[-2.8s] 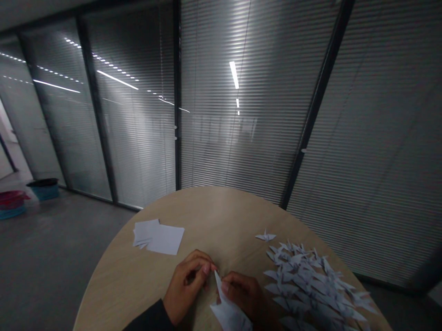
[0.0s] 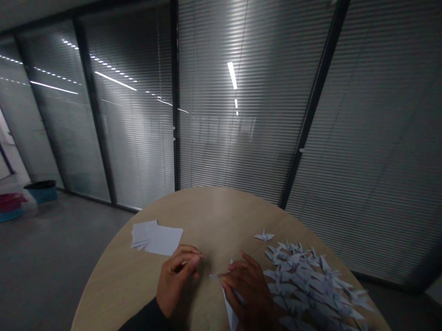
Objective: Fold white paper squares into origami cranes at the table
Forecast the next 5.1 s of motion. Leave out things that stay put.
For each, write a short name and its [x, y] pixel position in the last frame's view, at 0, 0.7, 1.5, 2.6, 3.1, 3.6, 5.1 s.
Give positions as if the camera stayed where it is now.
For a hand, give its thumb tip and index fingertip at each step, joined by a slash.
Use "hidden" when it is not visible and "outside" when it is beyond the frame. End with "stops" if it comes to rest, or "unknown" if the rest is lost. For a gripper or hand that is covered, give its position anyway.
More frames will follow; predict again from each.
folded white origami paper: [229, 307] [224, 275] [219, 270] [220, 266] [214, 271] [219, 276] [218, 269]
left hand: [202, 258]/[206, 263] [207, 265]/[208, 266] [208, 266]/[209, 262] [210, 260]/[207, 247] [218, 275]/[207, 242] [220, 282]/[210, 236] [214, 283]/[217, 247]
right hand: [225, 281]/[219, 284] [226, 281]/[230, 253] [230, 270]/[225, 265] unknown

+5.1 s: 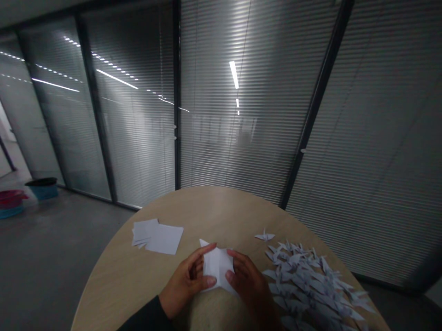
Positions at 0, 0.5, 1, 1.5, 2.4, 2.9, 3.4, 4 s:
left hand: [215, 282]/[218, 246] [213, 268]/[216, 245] [211, 267]/[215, 245] [209, 267]/[213, 248] [211, 265]/[212, 263] [210, 265]/[210, 262] [214, 270]/[213, 253] [215, 271]/[213, 265]
right hand: [226, 269]/[225, 254] [228, 269]/[224, 256] [228, 270]/[223, 263] [229, 268]/[226, 262] [230, 268]/[225, 265] [231, 266]/[226, 264] [229, 266]/[225, 261] [226, 271]/[222, 265]

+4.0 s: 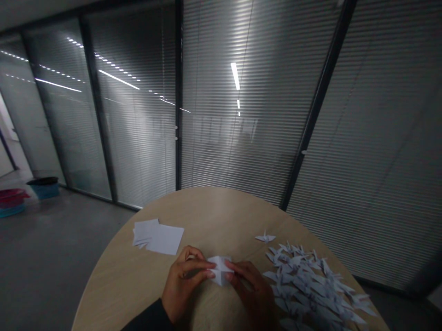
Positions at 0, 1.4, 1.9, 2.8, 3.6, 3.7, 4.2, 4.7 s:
folded white origami paper: [220, 270] [219, 274] [220, 273] [218, 272] [213, 277] [212, 276] [209, 269] [209, 269]
left hand: [216, 271]/[215, 265] [218, 269]/[214, 264] [219, 273]/[216, 264] [221, 284]/[218, 254] [219, 270]/[218, 274] [218, 268]/[216, 271] [212, 260]/[211, 256] [213, 262]/[208, 259]
right hand: [227, 272]/[223, 266] [222, 270]/[219, 280] [220, 273]/[221, 289] [223, 280]/[214, 278] [213, 291]/[210, 293] [213, 291]/[210, 294] [220, 282]/[216, 278] [222, 279]/[216, 273]

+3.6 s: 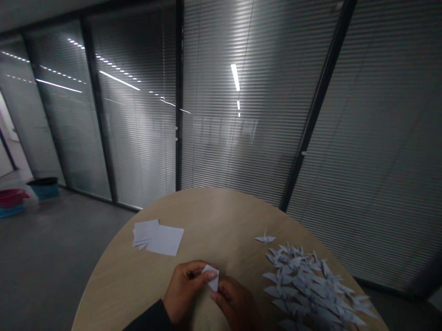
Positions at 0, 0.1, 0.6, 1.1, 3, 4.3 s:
folded white origami paper: [213, 278] [212, 277] [209, 270] [209, 270] [210, 283] [218, 291]
left hand: [219, 271]/[218, 275] [218, 269]/[216, 271] [212, 261]/[211, 257] [213, 263]/[208, 260] [223, 284]/[222, 274] [220, 281]/[218, 266]
right hand: [213, 292]/[210, 294] [213, 292]/[210, 295] [220, 283]/[216, 279] [222, 280]/[216, 274] unknown

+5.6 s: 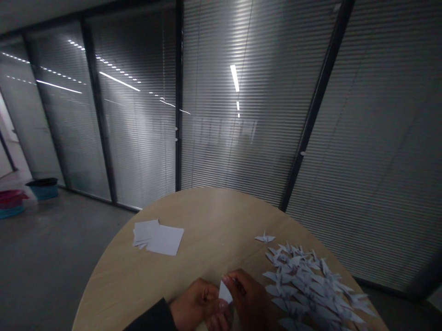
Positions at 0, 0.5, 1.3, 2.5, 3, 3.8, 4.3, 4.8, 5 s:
folded white origami paper: [224, 293] [222, 279] [224, 266] [214, 271] [216, 265] [217, 267] [215, 269] [215, 273] [215, 273]
left hand: [231, 301]/[228, 323] [226, 288]/[225, 310] [221, 279]/[218, 292] [212, 261]/[213, 275] [213, 275]/[217, 247] [213, 276]/[217, 251] [214, 271]/[215, 254] [213, 264]/[213, 263] [213, 263]/[213, 265]
right hand: [226, 276]/[225, 289] [221, 275]/[222, 284] [223, 272]/[224, 291] [209, 287]/[210, 303] [215, 283]/[213, 302] [221, 277]/[216, 302] [220, 277]/[213, 301] [221, 274]/[209, 300] [220, 276]/[210, 298]

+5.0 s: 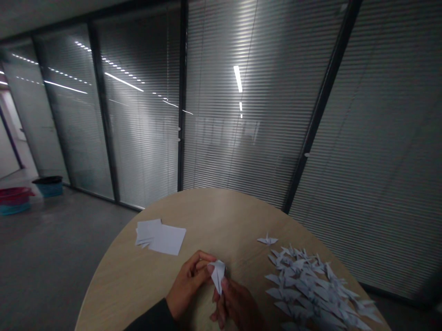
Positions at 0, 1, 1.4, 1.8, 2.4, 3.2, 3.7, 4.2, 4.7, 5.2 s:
folded white origami paper: [218, 274] [214, 278] [214, 280] [218, 286] [216, 278] [217, 271] [219, 279] [218, 284] [216, 286] [223, 288]
left hand: [217, 264]/[217, 266] [223, 279]/[215, 262] [226, 283]/[219, 258] [223, 280]/[230, 278] [220, 272]/[224, 264] [217, 267]/[211, 262] [221, 273]/[213, 271] [227, 283]/[218, 277] [225, 286]/[216, 265] [231, 297]/[223, 285]
right hand: [223, 278]/[213, 299] [205, 294]/[209, 306] [212, 296]/[209, 305] [207, 291]/[205, 308] [208, 294]/[206, 312] [215, 283]/[216, 300] [226, 273]/[225, 286] [223, 277]/[225, 293] [220, 280]/[223, 290] [226, 276]/[230, 292]

